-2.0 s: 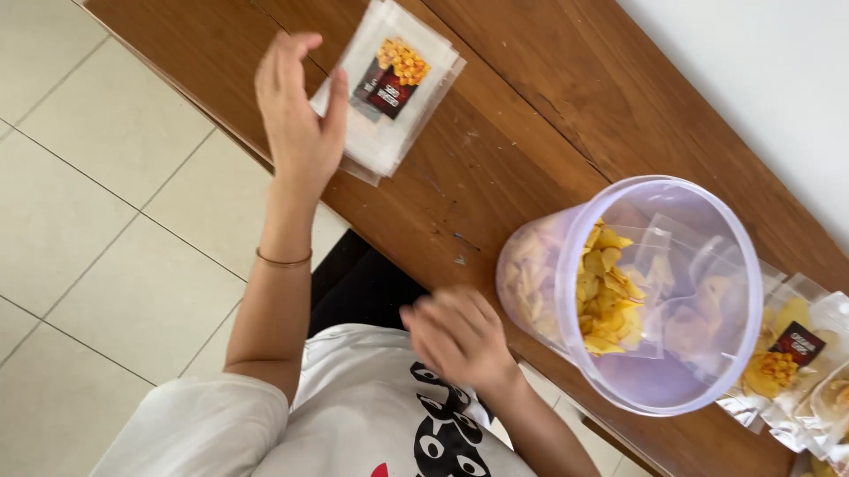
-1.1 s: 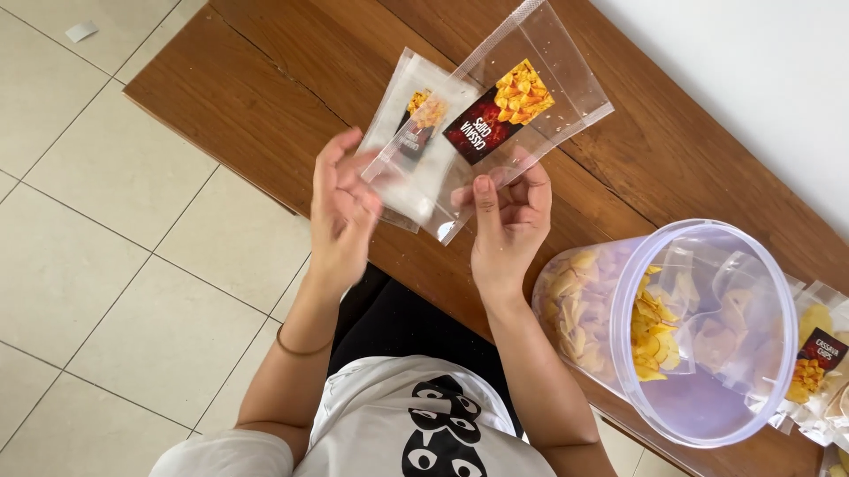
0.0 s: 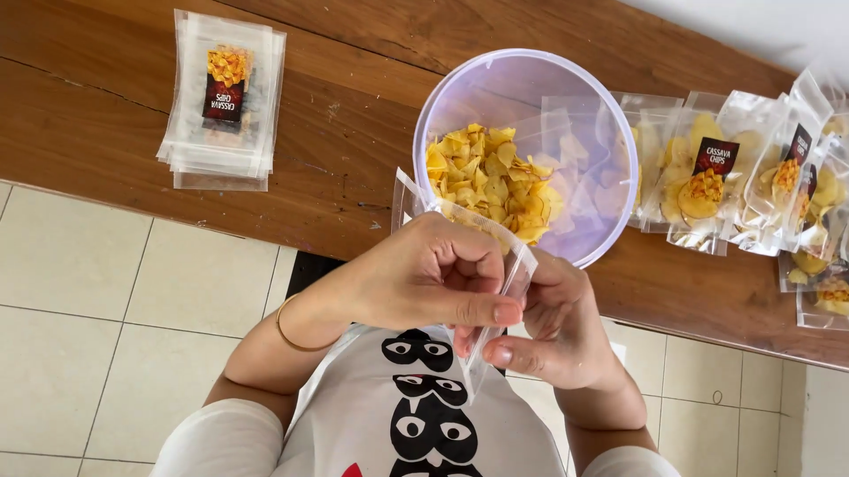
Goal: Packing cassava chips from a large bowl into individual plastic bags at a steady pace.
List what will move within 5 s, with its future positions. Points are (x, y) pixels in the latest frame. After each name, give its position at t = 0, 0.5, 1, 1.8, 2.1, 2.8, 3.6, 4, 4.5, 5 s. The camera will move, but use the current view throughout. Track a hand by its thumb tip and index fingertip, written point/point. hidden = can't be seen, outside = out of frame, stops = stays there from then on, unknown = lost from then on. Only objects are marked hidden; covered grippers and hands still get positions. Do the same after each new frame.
clear cassava chips bag: (471, 265) (476, 276) (440, 200) (372, 177) (372, 136) (380, 133) (416, 132) (430, 129) (453, 125) (426, 98)
handful of cassava chips: hidden hidden hidden hidden hidden hidden (607, 112) (591, 95) hidden hidden
left hand: (513, 316)/(468, 306) (515, 324)/(479, 323) (458, 304)/(436, 327) (446, 184)/(433, 110) (457, 146)/(450, 70) (462, 166)/(460, 47) (502, 96)/(562, 20) (522, 145)/(574, 18) (549, 180)/(536, 24) (493, 143)/outside
right hand: (486, 353)/(492, 319) (506, 343)/(512, 326) (530, 220)/(539, 228) (530, 165)/(510, 150) (502, 170)/(466, 156) (490, 166)/(488, 164) (613, 120)/(598, 87) (589, 129)/(602, 51) (590, 98)/(584, 81) (506, 199)/(497, 191)

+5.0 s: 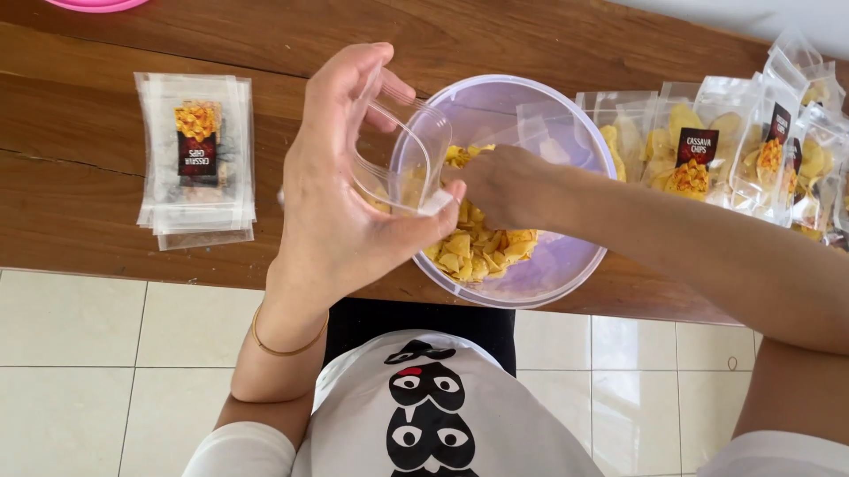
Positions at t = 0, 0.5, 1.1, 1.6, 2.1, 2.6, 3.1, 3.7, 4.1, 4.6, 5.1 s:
clear cassava chips bag: (385, 166) (368, 180) (408, 179) (406, 178) (388, 176) (383, 187) (386, 184) (421, 158) (426, 158) (439, 160) (476, 179)
handful of cassava chips: hidden (553, 172) (518, 145) hidden hidden hidden hidden hidden hidden hidden hidden
handful of cassava chips: hidden hidden hidden hidden (517, 188) (554, 147) (554, 140) (549, 132) (511, 146) (481, 170) hidden
left hand: (460, 194)/(396, 59) (477, 212)/(455, 95) (510, 233)/(485, 89) (488, 211)/(466, 90) (486, 221)/(463, 90) (500, 166)/(492, 73) (506, 145)/(503, 60) (529, 200)/(488, 44) (529, 176)/(490, 50) (529, 193)/(479, 54) (546, 215)/(493, 58)
right hand: (491, 218)/(482, 210) (546, 191)/(537, 190) (553, 185)/(554, 143) (502, 238)/(483, 203) (530, 201)/(526, 191) (553, 180)/(568, 140) (540, 164)/(582, 73) (552, 112)/outside (513, 116)/(553, 37) (541, 164)/(552, 84) (508, 221)/(472, 60)

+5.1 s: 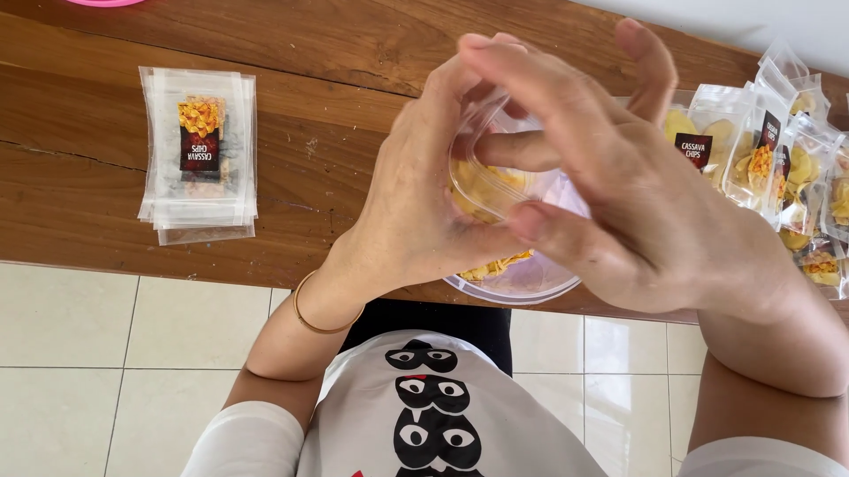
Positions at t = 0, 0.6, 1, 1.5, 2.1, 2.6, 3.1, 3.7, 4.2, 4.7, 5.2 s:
clear cassava chips bag: (484, 166) (312, 167) (317, 167) (395, 134) (417, 140) (373, 136) (368, 121) (368, 114) (394, 104) (419, 123) (447, 98)
handful of cassava chips: hidden hidden hidden hidden hidden hidden hidden (468, 208) (596, 116) hidden hidden
left hand: (549, 204)/(502, 49) (285, 147)/(373, 35) (342, 108)/(325, 16) (455, 145)/(416, 43) (475, 126)/(466, 67) (437, 144)/(454, 69) (436, 132)/(410, 30) (444, 124)/(411, 18) (513, 110)/(450, 6) (511, 105)/(517, 12) (588, 173)/outside
right hand: (517, 202)/(484, 47) (676, 60)/(692, 102) (482, 207)/(470, 192) (465, 222)/(476, 218) (444, 254)/(458, 239) (492, 211)/(482, 213) (459, 220)/(459, 225) (475, 228)/(457, 209) (600, 123)/(594, 67) (524, 116)/(566, 41) (540, 105)/outside

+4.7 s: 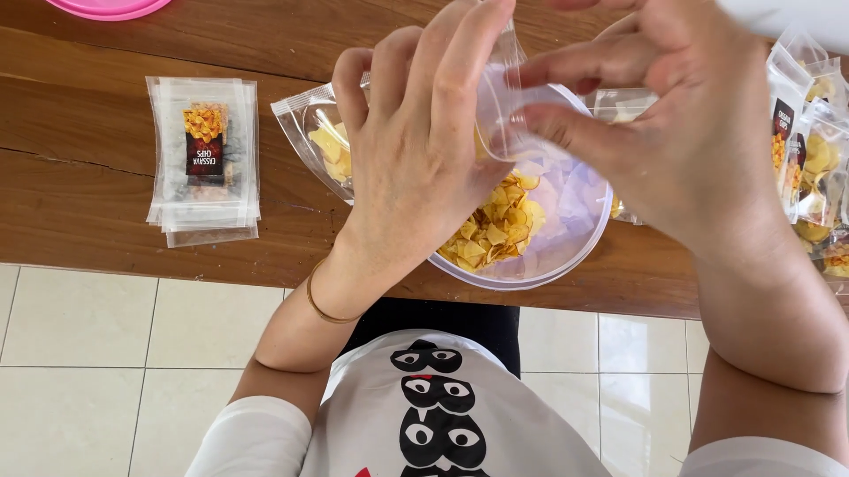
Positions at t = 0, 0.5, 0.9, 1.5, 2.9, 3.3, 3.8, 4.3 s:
clear cassava chips bag: (405, 126) (425, 103) (483, 199) (525, 214) (682, 176) (764, 111) (735, 99) (735, 99)
left hand: (499, 105)/(492, 12) (572, 171)/outside (492, 135)/(504, 109) (512, 127)/(532, 132) (641, 215)/(619, 156) (666, 186)/(614, 125) (667, 236)/(670, 193) (669, 349)/(673, 357)
right hand: (507, 116)/(545, 39) (522, 104)/outside (588, 102)/(607, 54) (569, 123)/(569, 154) (749, 209)/(728, 202) (722, 169)/(724, 164) (696, 189)/(696, 189) (572, 230)/(589, 226)

